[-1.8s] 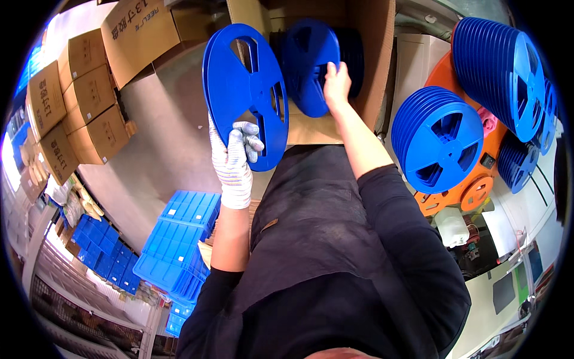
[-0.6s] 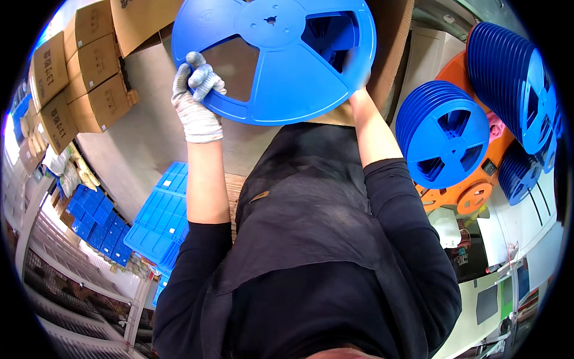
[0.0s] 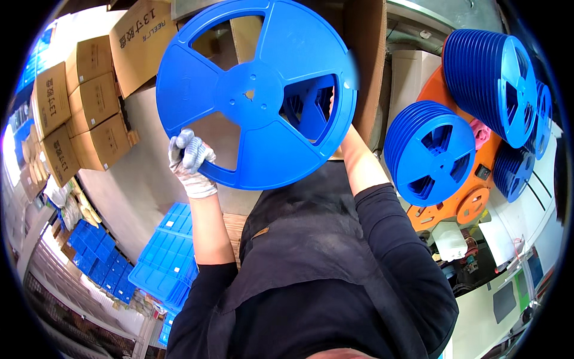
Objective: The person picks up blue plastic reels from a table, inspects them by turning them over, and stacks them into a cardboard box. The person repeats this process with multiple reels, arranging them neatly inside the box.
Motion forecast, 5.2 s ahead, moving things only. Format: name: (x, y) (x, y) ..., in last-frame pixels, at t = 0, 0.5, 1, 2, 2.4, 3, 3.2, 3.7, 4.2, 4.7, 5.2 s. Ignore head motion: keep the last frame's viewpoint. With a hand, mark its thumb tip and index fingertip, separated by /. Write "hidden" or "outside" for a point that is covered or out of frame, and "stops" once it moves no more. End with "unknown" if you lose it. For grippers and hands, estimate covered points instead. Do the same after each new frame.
blue plastic reel: (252, 94) (330, 98) (332, 108) (268, 66) (269, 49) (268, 76) stops
blue plastic reel: (309, 103) (313, 89) (314, 80) (335, 112) (365, 107) (379, 64) (378, 64) (379, 66) (382, 68) (360, 75) (353, 62)
left hand: (174, 138)/(180, 148) (320, 188)/(359, 190) (307, 190)/(339, 201) (288, 99)/(278, 83) (288, 68)/(276, 52) (313, 89)/(304, 71) (313, 86)/(303, 73) (305, 99)/(295, 88) (346, 100)/(355, 83) (337, 100)/(345, 81) (326, 98)/(319, 79)
right hand: (344, 85)/(332, 88) (336, 88)/(334, 93) (327, 84)/(326, 90) (364, 133)/(359, 136) (390, 143)/(385, 143) (388, 99)/(391, 97) (391, 95)/(391, 95) (390, 99)/(391, 98) (390, 111)/(394, 108) (349, 106)/(365, 100) (341, 78)/(349, 66)

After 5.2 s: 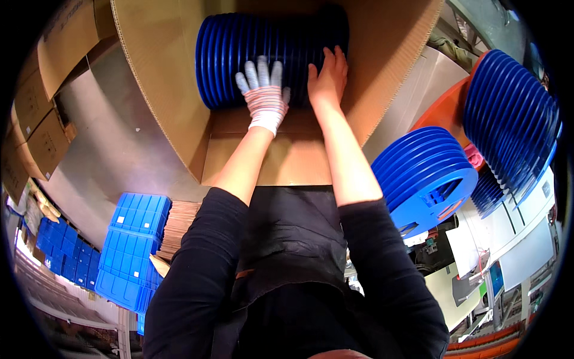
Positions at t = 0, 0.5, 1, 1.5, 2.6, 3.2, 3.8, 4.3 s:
blue plastic reel: (335, 43) (335, 55) hidden hidden hidden hidden hidden hidden
row of blue plastic reels: (269, 61) (263, 61) (264, 59) (262, 60) (252, 70) stops
blue plastic reel: hidden hidden hidden hidden hidden (309, 66) (262, 49) (288, 72)
left hand: (288, 90)/(279, 63) (270, 90)/(263, 66) (264, 76)/(253, 72) (257, 110)/(249, 102) (243, 145)/(225, 121) (237, 80)/(207, 75) (238, 92)/(226, 88) (226, 112)/(225, 110)
right hand: (313, 65)/(327, 49) (308, 84)/(317, 68) (272, 63)/(280, 52) (274, 106)/(279, 92) (278, 62)/(285, 52) (375, 114)/(380, 96) (360, 93)/(355, 81) (392, 120)/(377, 107)

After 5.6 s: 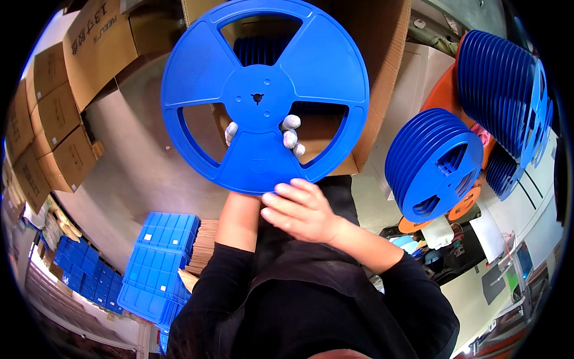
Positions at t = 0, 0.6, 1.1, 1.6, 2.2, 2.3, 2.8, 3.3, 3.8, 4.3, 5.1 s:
row of blue plastic reels: (274, 58) (274, 58) (274, 58) (274, 58) (274, 58) (274, 58) (274, 58) (301, 73) (294, 70) (294, 72) (293, 78)
blue plastic reel: (258, 99) (284, 96) (321, 73) (261, 64) (241, 61) (239, 57) (238, 77) hidden hidden hidden hidden
left hand: (237, 121)/(292, 103) (255, 116)/(309, 101) (265, 92)/(240, 83) (256, 106)/(259, 90) (270, 104)/(258, 89) (265, 77)/(247, 62) (270, 140)/(255, 122) (297, 78)/(289, 61) (289, 74)/(282, 67) (288, 102)/(284, 96) (299, 135)/(296, 113)
right hand: (281, 214)/(268, 208) (315, 182)/(325, 154) (387, 120)/(354, 115) (269, 88)/(252, 98) (311, 144)/(313, 129) (322, 150)/(323, 137) (338, 186)/(341, 174) (309, 90)/(312, 78) (302, 75)/(306, 67) (299, 115)/(303, 108) (307, 131)/(310, 121)

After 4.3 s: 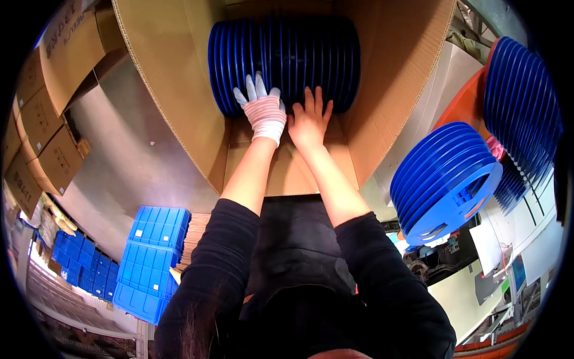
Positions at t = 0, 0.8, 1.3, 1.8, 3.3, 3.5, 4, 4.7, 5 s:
stack of blue plastic reels: (445, 182) (445, 182) (445, 182) (445, 182) (427, 155) (433, 167) (460, 252) (418, 305) (402, 288)
left hand: (279, 99)/(274, 91) (291, 137)/(288, 111) (264, 171)/(259, 150) (219, 202)/(212, 184) (242, 217)/(233, 199) (236, 207)/(229, 190) (227, 174)/(224, 156) (292, 145)/(300, 99) (275, 113)/(269, 84)
right hand: (292, 113)/(297, 105) (300, 134)/(304, 123) (333, 200)/(337, 189) (405, 202)/(437, 204) (386, 201)/(391, 192) (384, 204)/(389, 192) (485, 303)/(482, 280) outside/(419, 354) (419, 343)/(409, 338)

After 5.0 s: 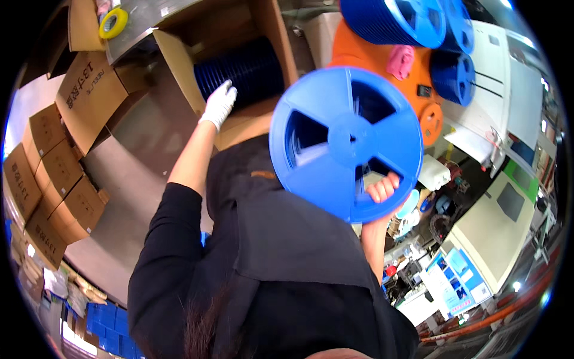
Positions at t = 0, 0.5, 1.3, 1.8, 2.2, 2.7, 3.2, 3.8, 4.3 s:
stack of blue plastic reels: (349, 142) (326, 176) (321, 167) (319, 157) (330, 153) (358, 178) (371, 187) (378, 200) (369, 199)
blue plastic reel: hidden hidden hidden hidden hidden hidden hidden (356, 180) (316, 168)
left hand: (236, 89)/(230, 80) (243, 58)/(241, 45) (257, 80)/(259, 67) (262, 143)/(258, 136) (238, 145)/(231, 137) (272, 177)/(289, 167) (307, 203)/(326, 201) (349, 202)/(335, 163) (299, 188)/(329, 172)
right hand: (412, 190)/(396, 187) (381, 199)/(367, 201) (375, 185)/(361, 186) (376, 185)/(361, 184) (385, 184)/(371, 185) (407, 226)/(394, 221) (412, 235)/(402, 228) (394, 220)/(380, 208) (396, 221)/(385, 211)

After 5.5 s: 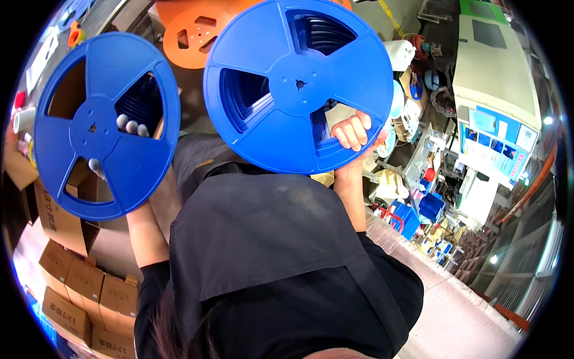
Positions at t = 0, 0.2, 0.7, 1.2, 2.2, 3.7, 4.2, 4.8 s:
stack of blue plastic reels: (300, 85) (299, 79) (278, 77) (276, 100) (303, 103) (281, 72) (285, 90) (312, 116)
blue plastic reel: (97, 127) (100, 130) (144, 100) (171, 107) (165, 88) (229, 93) (189, 95) (184, 85)
left hand: (90, 167)/(120, 118) (94, 168)/(118, 119) (167, 114)/(167, 100) (181, 127)/(199, 99) (150, 111)/(192, 84) (245, 108)/(237, 82) (227, 98)/(244, 84) (172, 105)/(213, 82)
right hand: (390, 131)/(370, 126) (389, 127)/(369, 121) (361, 93)/(332, 88) (304, 110)/(290, 104) (367, 127)/(352, 121) (275, 108)/(263, 101) (303, 98)/(292, 93) (347, 108)/(337, 107)

